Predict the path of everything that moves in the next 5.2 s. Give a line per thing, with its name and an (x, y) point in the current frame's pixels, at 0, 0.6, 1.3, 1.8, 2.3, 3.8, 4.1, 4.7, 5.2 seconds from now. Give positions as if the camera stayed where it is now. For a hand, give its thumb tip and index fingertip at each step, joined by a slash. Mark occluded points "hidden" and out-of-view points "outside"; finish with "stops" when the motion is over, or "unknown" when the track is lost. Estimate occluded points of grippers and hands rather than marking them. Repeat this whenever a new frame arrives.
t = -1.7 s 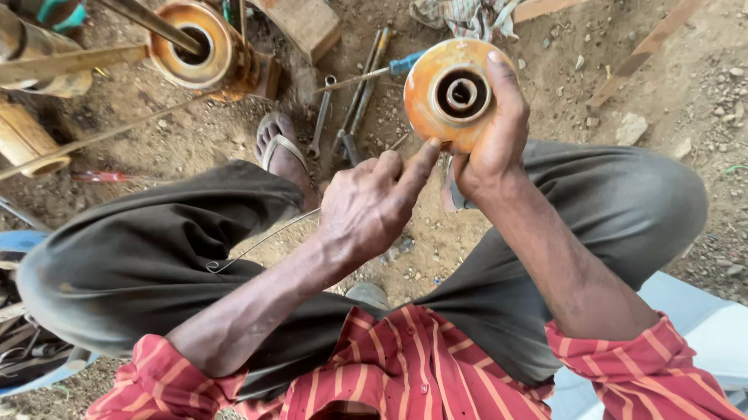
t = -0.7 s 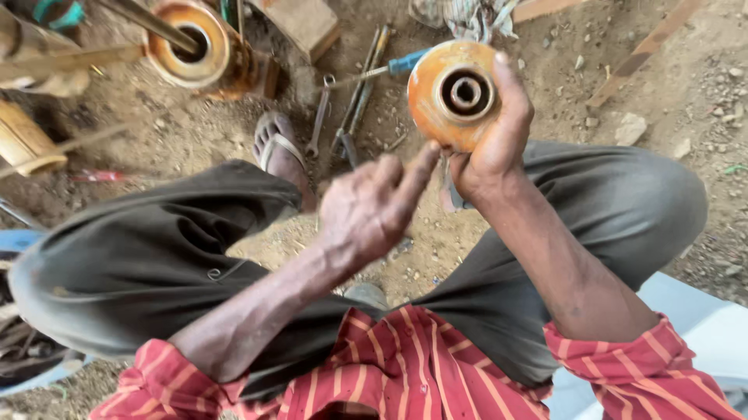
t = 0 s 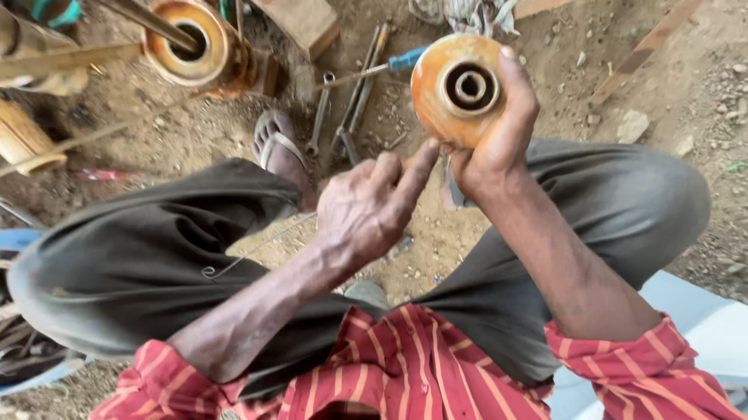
rusty round pump impeller: (467, 89) (472, 90) (466, 83) (461, 85) (458, 91) (449, 109) (445, 105) (450, 101) (448, 111)
thin metal strip with curled end: (317, 213) (306, 201) (296, 185) (300, 188) (301, 195) (296, 202) (297, 208) (282, 182) (287, 191)
left hand: (379, 169)/(412, 126) (384, 175)/(412, 127) (392, 162)/(417, 120) (392, 166)/(417, 120) (390, 159)/(424, 108) (373, 154)/(403, 100) (362, 158)/(396, 114) (359, 157)/(388, 113) (365, 147)/(393, 103)
right hand: (519, 46)/(475, 44) (519, 46)/(473, 42) (514, 52)/(470, 57) (511, 53)/(466, 55) (510, 50)/(464, 50) (493, 61)/(453, 68) (493, 64)/(453, 74) (490, 66)/(447, 75) (488, 72)/(441, 78)

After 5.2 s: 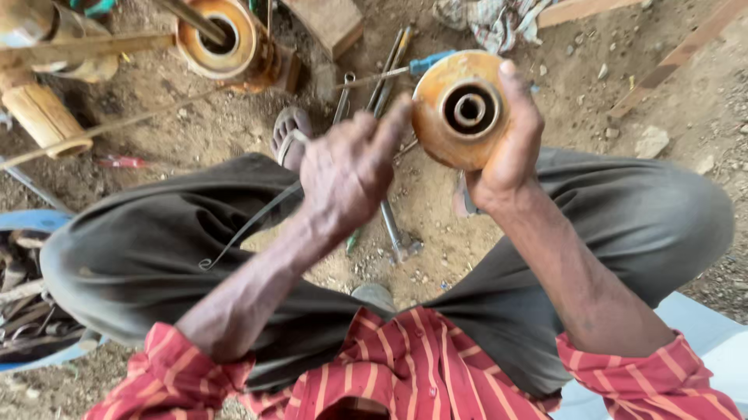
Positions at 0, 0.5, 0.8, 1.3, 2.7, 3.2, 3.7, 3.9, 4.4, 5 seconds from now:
rusty round pump impeller: (467, 110) (462, 118) (457, 110) (503, 103) (620, 146) (458, 80) (412, 74) (413, 84) (426, 91) (562, 98)
thin metal strip with curled end: (299, 184) (303, 197) (300, 192) (245, 167) (534, 64) (444, 46) (368, 30) (341, 25) (330, 50) (331, 132)
left hand: (379, 143)/(411, 98) (378, 142)/(414, 89) (376, 131)/(408, 88) (330, 83)/(340, 102) (500, 96)/(519, 71) (456, 80)/(469, 57) (381, 37)/(402, 53) (369, 29)/(395, 53) (365, 44)/(369, 80) (418, 86)/(434, 92)
right hand: (512, 70)/(462, 75) (510, 68)/(461, 72) (508, 66)/(460, 69) (571, 67)/(523, 56) (722, 181)/(646, 118) (562, 82)/(505, 36) (518, 66)/(437, 31) (533, 71)/(442, 39) (559, 75)/(442, 42) (697, 121)/(587, 51)

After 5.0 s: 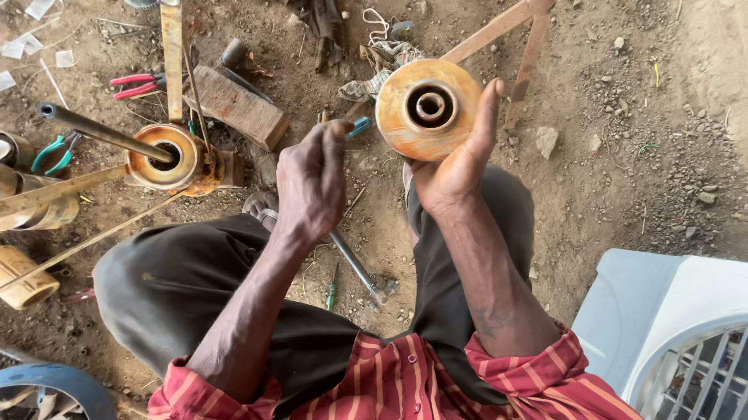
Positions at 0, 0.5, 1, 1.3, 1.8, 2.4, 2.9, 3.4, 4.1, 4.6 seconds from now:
rusty round pump impeller: (430, 108) (439, 113) (441, 117) (433, 119) (431, 121) (439, 113) (444, 115) (440, 123) (441, 122) (437, 126)
thin metal strip with curled end: (286, 180) (299, 224) (303, 232) (302, 234) (302, 238) (290, 221) (297, 228) (311, 240) (311, 236) (315, 248)
left hand: (334, 129)/(351, 133) (361, 168)/(385, 134) (361, 172)/(399, 137) (365, 179)/(395, 138) (368, 190)/(398, 146) (359, 186)/(383, 136) (364, 196)/(385, 151) (374, 205)/(398, 166) (374, 207)/(397, 165) (380, 201)/(408, 156)
right hand: (506, 93)/(434, 78) (506, 92)/(449, 75) (507, 90)/(451, 77) (505, 89)/(445, 78) (504, 90)/(446, 79) (501, 92)/(441, 85) (505, 102)/(453, 86) stops

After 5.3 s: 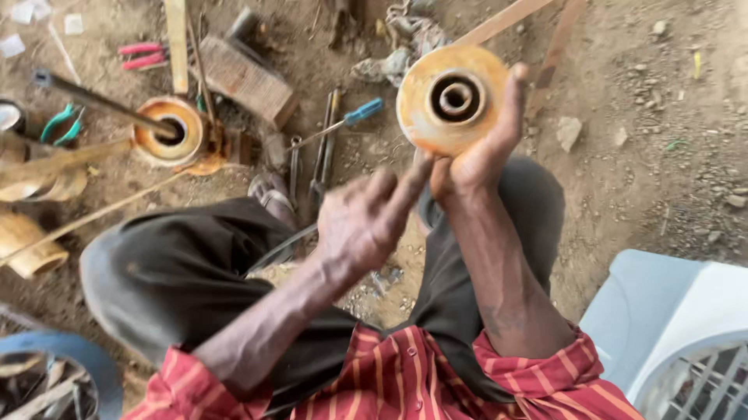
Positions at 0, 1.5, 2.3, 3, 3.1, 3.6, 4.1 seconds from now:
rusty round pump impeller: (453, 99) (440, 87) (439, 99) (441, 103) (435, 97) (441, 96) (449, 90)
thin metal strip with curled end: (316, 228) (283, 208) (306, 226) (298, 220) (289, 218) (285, 212) (284, 206)
left hand: (387, 186)/(424, 141) (368, 178)/(393, 122) (381, 178)/(410, 132) (365, 172)/(391, 129) (361, 173)/(385, 126) (361, 177)/(385, 126) (365, 170)/(391, 118)
right hand: (523, 74)/(470, 54) (515, 66)/(462, 57) (510, 69)/(454, 51) (513, 72)/(449, 58) (514, 74)/(449, 58) (522, 69)/(455, 59) (525, 69)/(463, 54)

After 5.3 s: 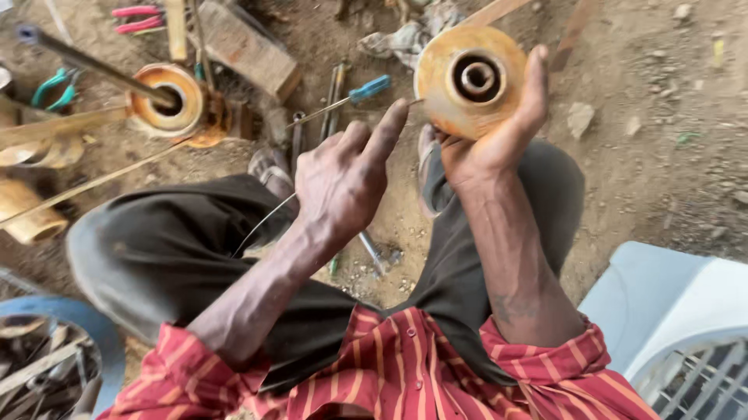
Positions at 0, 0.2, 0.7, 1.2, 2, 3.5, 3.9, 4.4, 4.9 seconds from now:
rusty round pump impeller: (473, 81) (467, 88) (471, 82) (473, 82) (462, 94) (482, 65) (477, 77) (469, 81) (467, 81)
thin metal strip with curled end: (294, 194) (299, 206) (300, 197) (304, 199) (321, 217) (310, 199) (302, 190) (303, 204) (307, 207)
left hand: (384, 166)/(417, 111) (379, 169)/(412, 129) (385, 175)/(418, 117) (382, 167)/(417, 119) (401, 177)/(437, 123) (384, 138)/(403, 100) (381, 141)/(406, 102) (375, 160)/(406, 119) (386, 170)/(415, 121)
right hand: (548, 68)/(490, 52) (548, 68)/(486, 51) (545, 64)/(483, 55) (541, 69)/(480, 54) (538, 64)/(480, 45) (591, 42)/(504, 25) (585, 49)/(505, 26) (579, 49)/(490, 38) (568, 48)/(490, 39)

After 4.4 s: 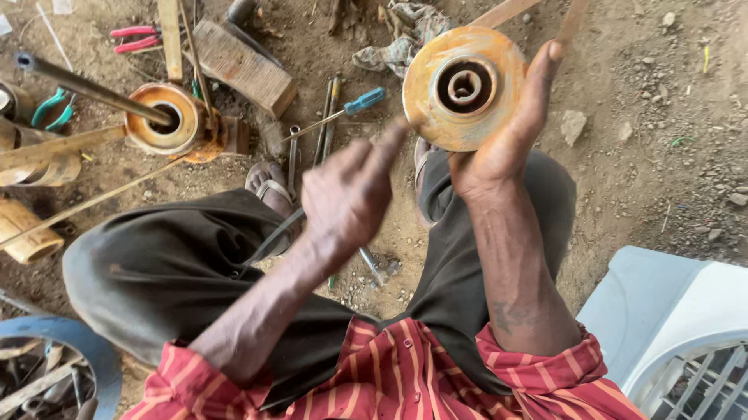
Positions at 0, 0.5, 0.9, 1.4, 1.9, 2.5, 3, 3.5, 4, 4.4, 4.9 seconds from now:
rusty round pump impeller: (464, 89) (462, 89) (464, 102) (470, 95) (466, 98) (452, 99) (449, 103) (450, 101) (459, 97) (456, 108) (453, 104)
thin metal strip with curled end: (300, 211) (304, 215) (309, 218) (303, 223) (302, 224) (297, 222) (291, 211) (286, 202) (290, 200) (305, 227) (306, 225)
left hand: (372, 167)/(402, 127) (383, 177)/(411, 128) (378, 169)/(408, 126) (373, 181)/(400, 133) (371, 185)/(399, 138) (365, 181)/(395, 136) (362, 167)/(388, 127) (365, 166)/(389, 121) (371, 163)/(395, 117) (378, 175)/(413, 122) (382, 179)/(413, 128)
right hand: (573, 57)/(485, 46) (562, 56)/(484, 47) (564, 51)/(483, 41) (565, 48)/(482, 41) (557, 52)/(480, 43) (549, 64)/(467, 54) (547, 58)/(462, 57) (544, 61)/(461, 58) (556, 55)/(472, 54) (554, 51)/(471, 51) (556, 52)/(479, 43)

